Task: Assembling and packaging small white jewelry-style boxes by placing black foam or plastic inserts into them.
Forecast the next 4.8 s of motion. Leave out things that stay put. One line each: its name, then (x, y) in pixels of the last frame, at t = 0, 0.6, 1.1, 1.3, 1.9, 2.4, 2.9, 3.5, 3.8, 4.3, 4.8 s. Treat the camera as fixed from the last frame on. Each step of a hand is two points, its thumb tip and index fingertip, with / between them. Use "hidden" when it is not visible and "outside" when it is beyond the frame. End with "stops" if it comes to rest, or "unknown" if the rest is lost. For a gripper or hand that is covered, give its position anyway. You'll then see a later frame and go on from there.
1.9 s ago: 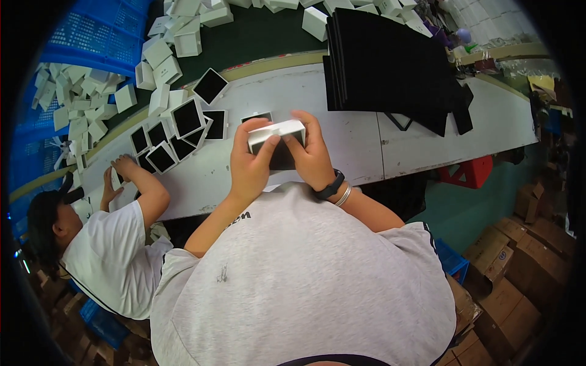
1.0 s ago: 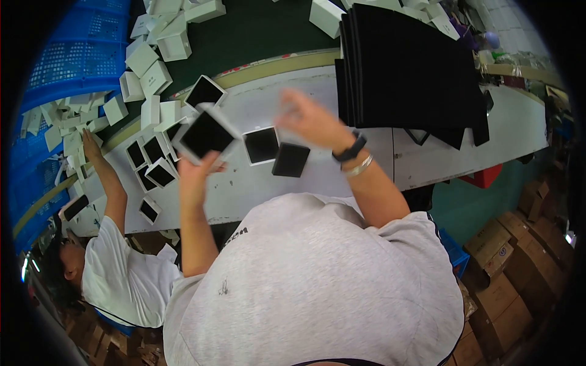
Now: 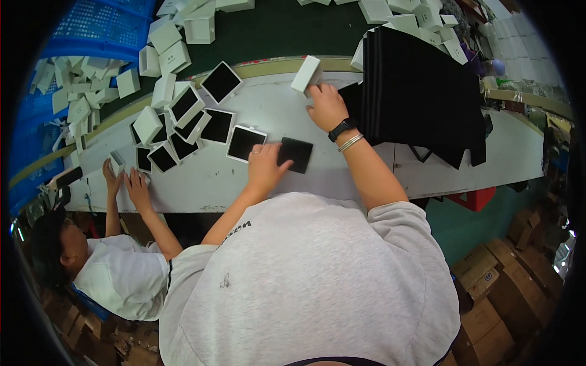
black foam insert: (295, 155) (293, 143) (308, 126) (310, 130) (294, 140) (277, 155) (248, 176) (213, 170) stops
white box tray: (307, 75) (304, 124) (305, 126) (306, 131) (290, 143) (275, 154) (246, 175) (213, 170) stops
white box with black insert: (164, 91) (164, 91) (164, 91) (164, 91) (164, 91) (164, 91) (164, 91) (168, 83) (162, 97) (151, 99) (141, 100)
left hand: (286, 162)/(278, 145) (290, 161)/(286, 146) (301, 128)/(288, 123) (307, 134)/(296, 130) (290, 166)/(274, 128) (273, 166)/(266, 144) (236, 170)/(230, 163) (173, 78)/(154, 77) (156, 92)/(156, 94) (160, 125)/(137, 111) (135, 130)/(131, 129)
right hand: (310, 106)/(308, 88) (314, 144)/(314, 133) (313, 136)/(321, 133) (311, 135)/(326, 120) (302, 153)/(299, 136) (280, 164)/(289, 146) (286, 162)/(290, 156) (301, 136)/(304, 128) (327, 129)/(326, 131) stops

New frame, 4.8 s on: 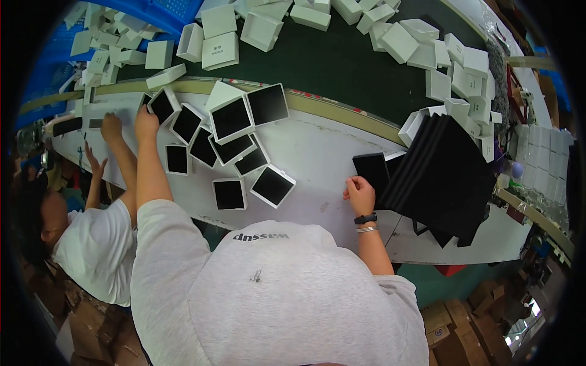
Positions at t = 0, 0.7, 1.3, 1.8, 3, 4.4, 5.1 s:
white box with black insert: (231, 119) (231, 119) (231, 119) (253, 139) (224, 124) stops
white box with black insert: (273, 186) (273, 186) (273, 186) (273, 186) (282, 195) (248, 163) (248, 163)
black foam insert: (229, 194) (229, 194) (229, 194) (229, 194) (196, 206) (182, 189) (182, 189)
white box tray: (229, 194) (229, 194) (229, 194) (229, 194) (196, 206) (182, 189) (182, 189)
white box with black insert: (163, 105) (152, 121) hidden hidden hidden hidden hidden
white box with black insert: (224, 94) (241, 121) (201, 92) (198, 104) stops
white box tray: hidden hidden hidden hidden hidden (322, 123) (326, 171)
left hand: (150, 110)/(146, 106) (240, 132)/(240, 97) (218, 118)/(212, 95) (250, 149)/(235, 132) (183, 202)/(182, 200) (229, 261)/(228, 260) (311, 168)/(301, 155)
right hand: (348, 179)/(346, 182) (349, 178)/(347, 182) (348, 177)/(346, 180) (266, 147)/(278, 120) (296, 191)/(301, 180) (321, 162)/(319, 151) (359, 170)/(376, 156)

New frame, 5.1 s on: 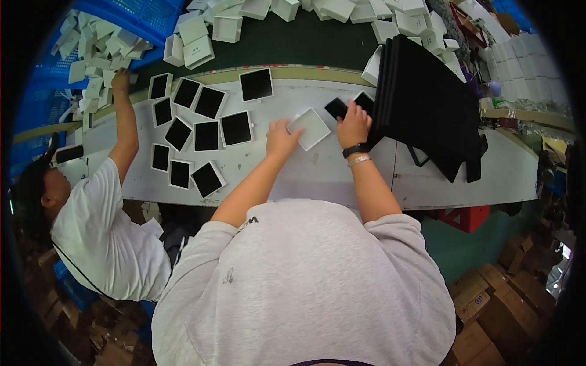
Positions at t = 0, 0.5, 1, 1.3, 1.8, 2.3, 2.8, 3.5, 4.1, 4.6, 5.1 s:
white box tray: (309, 129) (285, 146) (290, 157) (297, 166) (284, 166) (244, 161) (236, 168) stops
black foam insert: (337, 109) (303, 152) (294, 162) (298, 173) (286, 169) (241, 160) (236, 168) stops
white box with black insert: (364, 102) (364, 102) (364, 102) (364, 102) (364, 102) (351, 99) (327, 103) (259, 136) (252, 130) stops
white box tray: hidden hidden hidden hidden hidden hidden hidden (317, 130) (303, 168) (290, 152) (302, 157)
black foam insert: hidden (362, 135) (362, 135) (362, 135) (362, 135) (362, 135) (362, 135) (362, 135) (362, 135) (304, 169) (299, 162)
left hand: (295, 132)/(284, 123) (276, 145)/(277, 133) (280, 153)/(281, 143) (290, 159)/(291, 151) (273, 159)/(273, 152) (263, 184)/(258, 163) (280, 162)/(278, 148) (266, 161)/(261, 138) (295, 166)/(293, 154) (283, 160)/(280, 148) (302, 178)/(276, 135)
right hand: (338, 119)/(349, 101) (311, 153)/(318, 130) (305, 160)/(310, 135) (304, 158)/(308, 139) (304, 155)/(305, 141) (334, 114)/(346, 89) (298, 21)/(309, 15) (330, 128)/(331, 122) (372, 136)/(385, 142) (316, 160)/(319, 149) (305, 173)/(318, 142)

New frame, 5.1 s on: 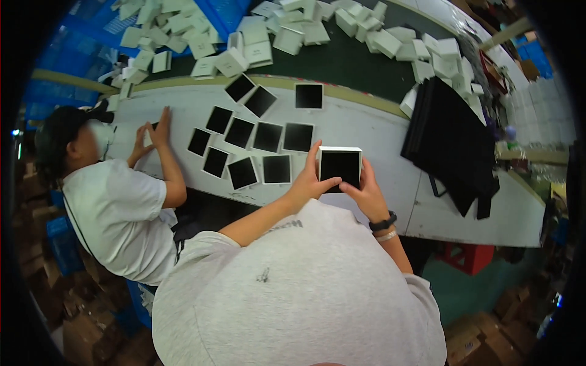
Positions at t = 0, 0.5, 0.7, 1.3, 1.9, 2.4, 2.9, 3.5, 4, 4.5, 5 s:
white box tray: (340, 167) (337, 166) (336, 166) (328, 169) (265, 146) stops
black foam insert: (340, 169) (337, 167) (336, 167) (329, 170) (267, 143) stops
white box tray: hidden hidden hidden hidden (372, 41) (338, 130) (345, 165) (339, 160) (339, 160) (335, 166) (337, 181)
black foam insert: hidden hidden hidden hidden hidden hidden hidden hidden hidden (382, 183) (368, 193)
stack of black foam inserts: hidden hidden hidden hidden hidden hidden hidden (401, 151) (341, 191) (372, 181) (374, 176)
left hand: (340, 184)/(320, 143) (334, 193)/(316, 140) (332, 188)/(318, 140) (312, 174)/(311, 144) (290, 161)/(287, 142) (330, 123)/(319, 112) (330, 173)/(329, 156) (410, 154)/(407, 146) (357, 206)/(352, 171) (326, 171)/(319, 156) (330, 190)/(330, 163)
right hand: (343, 180)/(357, 155) (339, 182)/(352, 159) (334, 186)/(352, 160) (337, 182)/(344, 165) (369, 55)/(385, 37) (353, 118)/(355, 108) (374, 161)/(377, 149) (432, 142)/(440, 131) (358, 197)/(361, 174) (387, 181)/(399, 174) (377, 185)/(384, 181)

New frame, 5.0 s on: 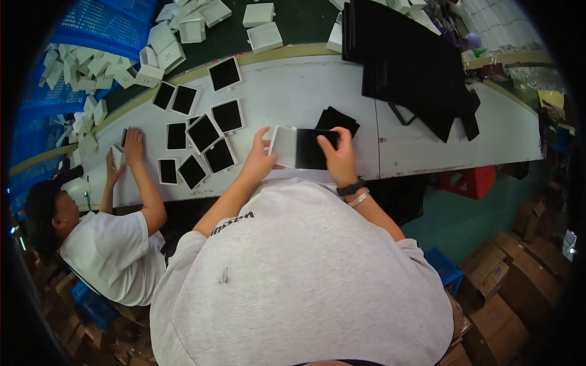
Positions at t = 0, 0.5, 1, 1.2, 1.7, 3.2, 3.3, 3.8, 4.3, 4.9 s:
white box tray: (285, 146) (286, 145) (268, 146) (271, 150) (262, 142) (173, 128) stops
black foam insert: (316, 148) (292, 146) (270, 151) (273, 155) (263, 143) (171, 130) (171, 130) (171, 130) (171, 130) hidden
white box tray: (265, 38) (265, 38) (265, 38) (265, 38) (265, 38) (280, 51) (287, 68) (287, 100) (280, 118) (264, 129)
black foam insert: hidden hidden hidden hidden hidden (341, 101) (328, 90) (301, 104) (287, 122) (270, 137)
left hand: (276, 158)/(270, 131) (286, 163)/(271, 129) (255, 139)/(260, 136) (257, 140)/(258, 138) (255, 138)/(254, 133) (278, 75)/(280, 70) (284, 92)/(287, 86) (284, 132)/(281, 123) (262, 116)/(270, 108) (257, 119)/(255, 115)
right hand: (320, 137)/(330, 131) (300, 133)/(308, 123) (283, 143)/(284, 129) (278, 149)/(281, 131) (274, 156)/(278, 139) (349, 100)/(351, 89) (342, 85)/(343, 77) (312, 90)/(316, 82) (302, 109)/(301, 93) (284, 127)/(289, 108)

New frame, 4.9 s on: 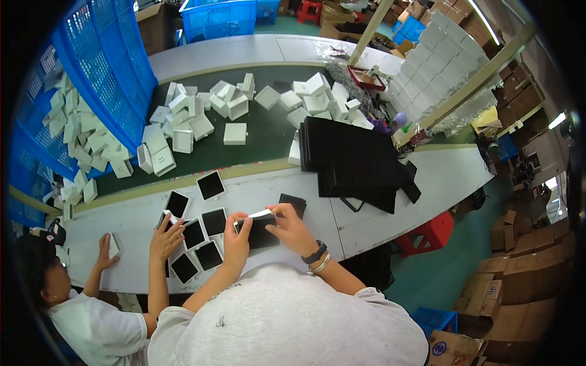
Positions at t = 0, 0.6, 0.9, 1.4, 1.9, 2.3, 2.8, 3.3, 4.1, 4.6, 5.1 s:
white box tray: (256, 226) (259, 230) (259, 232) (262, 231) (229, 227) hidden hidden hidden hidden hidden hidden
black foam insert: (260, 232) (264, 236) (264, 236) (266, 232) (230, 235) hidden hidden hidden hidden hidden hidden
white box tray: (235, 134) (235, 134) (235, 134) (235, 134) (235, 134) (235, 134) (236, 132) (262, 203) (258, 218) (253, 221) (253, 229)
black foam insert: hidden hidden hidden (290, 203) (290, 203) (284, 210) (282, 211) (279, 200) (260, 221) (253, 225) (253, 235)
left hand: (249, 219)/(247, 216) (254, 226)/(255, 221) (254, 227)/(256, 222) (270, 246)/(257, 225) (218, 235)/(213, 228) (172, 207)/(160, 190) (247, 142)/(230, 124) (252, 209)/(257, 192) (262, 234)/(250, 214) (252, 236)/(245, 215) (243, 225)/(241, 219)
right hand: (269, 224)/(271, 210) (268, 223)/(267, 211) (271, 220)/(270, 213) (279, 217)/(276, 210) (257, 239)/(260, 213) (292, 235)/(295, 210) (291, 224)/(293, 207) (290, 198)/(288, 193) (274, 212)/(273, 201) (262, 225)/(258, 211) (259, 222)/(265, 221)

